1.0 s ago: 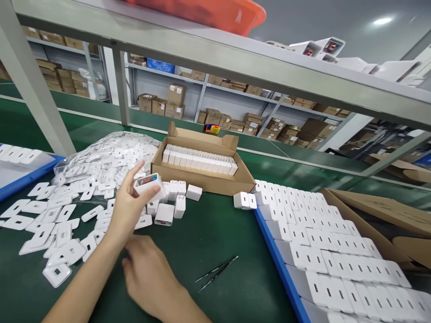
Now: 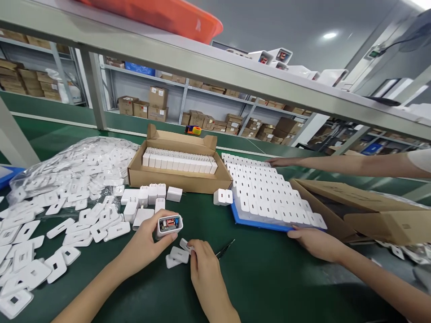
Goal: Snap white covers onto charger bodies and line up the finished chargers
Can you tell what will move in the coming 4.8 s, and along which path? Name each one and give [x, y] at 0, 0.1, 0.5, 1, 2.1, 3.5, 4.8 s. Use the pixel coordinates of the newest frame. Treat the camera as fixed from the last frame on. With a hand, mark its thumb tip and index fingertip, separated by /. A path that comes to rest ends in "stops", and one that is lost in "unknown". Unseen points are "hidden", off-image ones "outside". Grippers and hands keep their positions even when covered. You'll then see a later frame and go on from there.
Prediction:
white charger body: [168, 226] [169, 227] [178, 245] [181, 248] [177, 248] [176, 242] [176, 241]
white slotted cover: [186, 245] [191, 243] [197, 233] [185, 236] [179, 240] stops
black tweezers: [224, 249] [224, 249] [224, 249] [224, 249] [224, 249] [215, 252] hidden
left hand: [178, 229]/[180, 220] [179, 231]/[181, 222] [191, 250]/[189, 240] [195, 255]/[190, 240] [181, 233]/[185, 237] [173, 231]/[179, 233] [173, 235]/[178, 233]
right hand: [197, 251]/[185, 250] [200, 246]/[190, 245] [203, 232]/[197, 226] [198, 240]/[186, 236] [186, 256]/[178, 246] [228, 259]/[223, 260] unknown

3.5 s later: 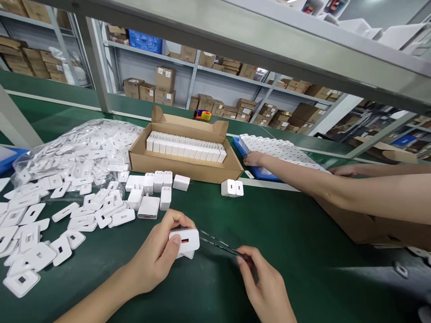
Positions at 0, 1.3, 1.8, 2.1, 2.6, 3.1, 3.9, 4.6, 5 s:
white charger body: [183, 240] [183, 238] [183, 235] [182, 233] [182, 234] [179, 227] [189, 247] [197, 230] [194, 229]
white slotted cover: [185, 240] [185, 238] [185, 233] [183, 232] [183, 234] [179, 227] [191, 254] [195, 241] [195, 236]
black tweezers: [226, 248] hidden hidden hidden [220, 266] [231, 253] hidden hidden hidden
left hand: [181, 228]/[187, 229] [180, 231]/[185, 228] [181, 223]/[185, 224] [180, 224]/[184, 225] [183, 226]/[186, 229] [178, 214]/[182, 220] [186, 249]/[196, 240] [193, 231]/[185, 215] [191, 226]/[176, 219]

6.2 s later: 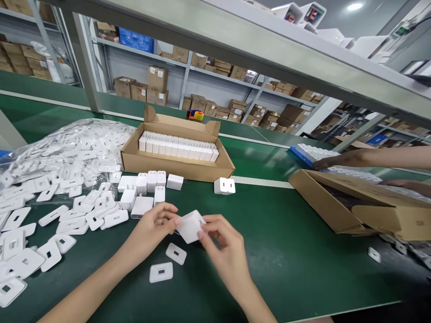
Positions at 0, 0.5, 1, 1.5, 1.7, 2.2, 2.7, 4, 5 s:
white charger body: [191, 226] [196, 209] [202, 195] [209, 185] [209, 185] [209, 185] [214, 185] stops
white charger body: [174, 182] [174, 182] [174, 182] [174, 182] [174, 182] [174, 182] [174, 182] [181, 193] [189, 240]
white slotted cover: [185, 231] [190, 212] [205, 193] [211, 184] [211, 183] [211, 184] [215, 183] stops
white slotted cover: [176, 254] [176, 254] [176, 254] [176, 254] [176, 254] [176, 254] [176, 254] [176, 254] [224, 230]
left hand: [183, 215]/[178, 213] [183, 222]/[185, 214] [186, 229]/[191, 222] [187, 230]/[190, 219] [187, 229]/[190, 219] [185, 221]/[191, 217] [185, 221]/[194, 221] [176, 209]/[164, 189] [192, 244]/[195, 236]
right hand: [201, 230]/[201, 235] [202, 213]/[200, 213] [205, 198]/[202, 198] [209, 193]/[208, 187] [210, 192]/[208, 187] [210, 190]/[207, 186] [216, 190]/[213, 187] [183, 184]/[171, 189] [221, 226]/[218, 225]

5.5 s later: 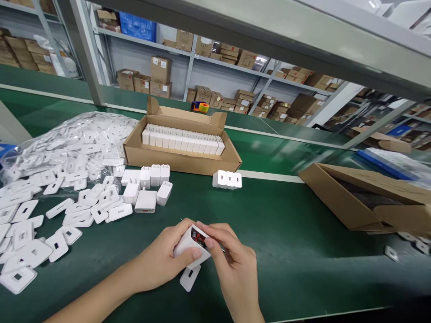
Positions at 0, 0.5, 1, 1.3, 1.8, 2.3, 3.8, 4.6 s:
white charger body: [193, 246] [194, 246] [192, 242] [195, 241] [198, 241] [191, 231] [210, 177] [213, 178]
white slotted cover: [201, 232] [203, 235] [197, 234] [196, 240] [199, 244] [194, 232] [212, 176] [215, 176]
left hand: [206, 244]/[203, 244] [197, 242]/[193, 227] [196, 237]/[193, 228] [196, 220]/[201, 235] [196, 231]/[196, 231] [195, 227]/[192, 229] [180, 204]/[185, 214] [174, 200]/[179, 210]
right hand: [207, 235]/[197, 226] [199, 264]/[208, 227] [196, 253]/[198, 232] [204, 249]/[196, 236] [206, 234]/[195, 227] [200, 233]/[197, 224] [212, 183]/[212, 178] [183, 194]/[183, 176]

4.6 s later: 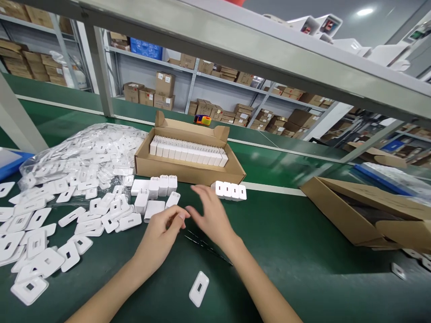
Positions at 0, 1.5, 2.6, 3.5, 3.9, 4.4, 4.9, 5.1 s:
white charger body: [172, 200] [194, 243] [201, 258] [198, 257] [207, 248] [211, 247] [208, 243] [203, 244]
white slotted cover: [199, 288] [210, 286] [211, 242] [205, 243] [211, 243] [215, 246] [211, 242] [207, 241]
left hand: [184, 212]/[188, 222] [208, 243]/[199, 240] [215, 260]/[208, 254] [209, 245]/[200, 243] [207, 232]/[210, 245] [209, 241]/[205, 233] [203, 229]/[201, 229] [204, 228]/[195, 234]
right hand: [190, 205]/[190, 188] [218, 288]/[208, 275] [220, 249]/[212, 245] [203, 267]/[202, 243] [214, 257]/[206, 246] [220, 242]/[208, 235] [216, 233]/[202, 238] [211, 234]/[201, 237]

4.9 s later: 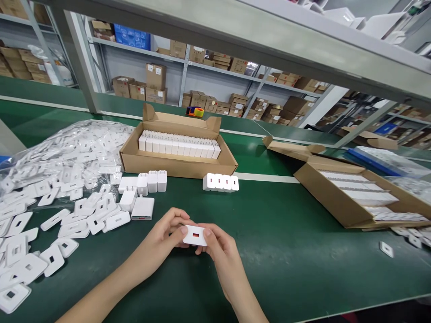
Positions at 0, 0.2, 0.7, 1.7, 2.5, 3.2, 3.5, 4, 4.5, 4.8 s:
white charger body: [195, 236] [190, 237] [181, 220] [196, 184] [200, 179] stops
white charger body: [142, 208] [142, 208] [142, 208] [142, 208] [142, 208] [145, 207] [153, 202] [119, 200] [130, 195] [160, 211]
white slotted cover: [195, 235] [192, 235] [186, 213] [197, 182] [202, 178] stops
left hand: [191, 222]/[190, 222] [192, 221]/[185, 227] [174, 203]/[177, 207] [182, 219]/[184, 220] [185, 222]/[187, 224] [161, 202]/[166, 212] [165, 201]/[161, 184] [140, 194]/[115, 197] [141, 185]/[131, 184] [174, 210]/[171, 202]
right hand: [204, 226]/[192, 231] [201, 226]/[192, 230] [187, 215]/[186, 215] [195, 190]/[199, 189] [199, 185]/[203, 184] [149, 217]/[142, 201] [155, 197]/[156, 200] [115, 223]/[118, 221] [140, 222]/[130, 228] [172, 197]/[165, 206]

